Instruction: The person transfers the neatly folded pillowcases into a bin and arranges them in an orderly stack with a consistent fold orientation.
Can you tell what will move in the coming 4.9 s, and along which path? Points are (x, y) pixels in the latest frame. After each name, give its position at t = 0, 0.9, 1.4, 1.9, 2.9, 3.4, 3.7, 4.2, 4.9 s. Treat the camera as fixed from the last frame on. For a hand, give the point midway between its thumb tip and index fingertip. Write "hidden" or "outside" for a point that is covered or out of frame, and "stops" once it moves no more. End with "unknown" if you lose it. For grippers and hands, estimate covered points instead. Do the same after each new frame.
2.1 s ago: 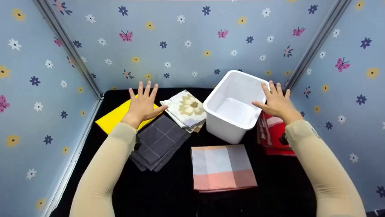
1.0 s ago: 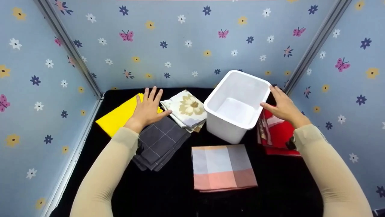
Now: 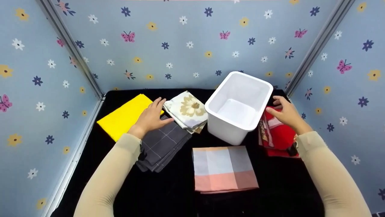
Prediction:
left hand: (165, 106) (170, 114) (173, 119) (175, 124) (181, 128) (187, 134) (191, 140) (193, 145) (194, 150)
right hand: (265, 100) (262, 112) (258, 120) (254, 125) (247, 135) (243, 140) (241, 144) (239, 148) (239, 150)

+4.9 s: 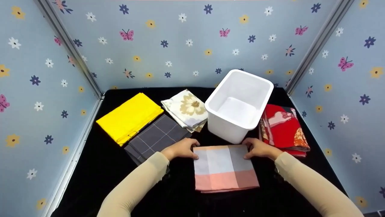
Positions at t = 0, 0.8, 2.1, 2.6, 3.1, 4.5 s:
pink and gray plaid pillowcase: (225, 168) (225, 168) (225, 166) (223, 163) (221, 160) (215, 146)
left hand: (195, 149) (195, 152) (195, 149) (195, 146) (192, 143) (186, 127)
right hand: (239, 149) (239, 150) (240, 150) (241, 148) (240, 147) (238, 135)

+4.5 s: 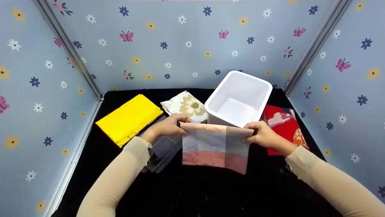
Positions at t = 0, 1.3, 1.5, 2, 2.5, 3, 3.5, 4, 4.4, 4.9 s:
pink and gray plaid pillowcase: (215, 146) (223, 130) (224, 127) (228, 123) (228, 120) (227, 121) (225, 117) (223, 114) (229, 111) (230, 111)
left hand: (186, 128) (187, 119) (188, 119) (192, 118) (195, 112) (197, 105) (199, 100) (196, 96) (197, 94) (199, 95)
right hand: (237, 136) (241, 112) (241, 108) (244, 102) (241, 96) (241, 97) (237, 109) (239, 112) (243, 99) (246, 105)

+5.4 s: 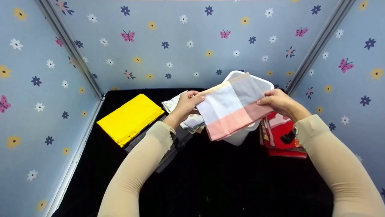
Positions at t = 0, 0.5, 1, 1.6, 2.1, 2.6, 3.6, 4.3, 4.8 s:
pink and gray plaid pillowcase: (233, 107) (235, 103) (237, 99) (244, 91) (246, 90) (246, 91) (242, 99) (237, 112) (237, 112)
left hand: (201, 95) (201, 94) (203, 91) (210, 90) (212, 92) (214, 95) (213, 101) stops
right hand: (252, 100) (254, 92) (259, 87) (266, 73) (267, 68) (266, 71) (260, 84) stops

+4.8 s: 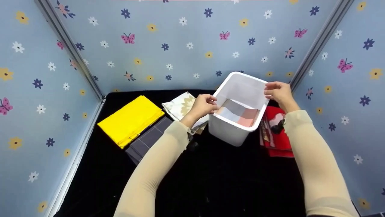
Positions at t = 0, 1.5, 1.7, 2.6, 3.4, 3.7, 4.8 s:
right hand: (259, 86) (274, 94) (275, 97) (281, 113) (290, 122) (291, 126) (295, 133)

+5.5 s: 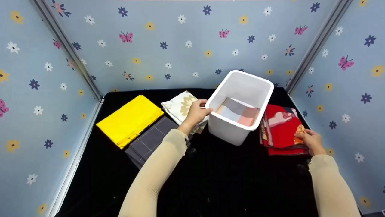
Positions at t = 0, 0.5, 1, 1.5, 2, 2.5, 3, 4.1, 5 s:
red patterned pillowcase: (284, 130) (284, 129) (284, 128) (283, 125) (284, 120) (284, 117) (285, 115) (295, 122) (301, 129)
right hand: (294, 128) (294, 126) (293, 118) (292, 112) (289, 106) (288, 101) (288, 100) (295, 105) (299, 113)

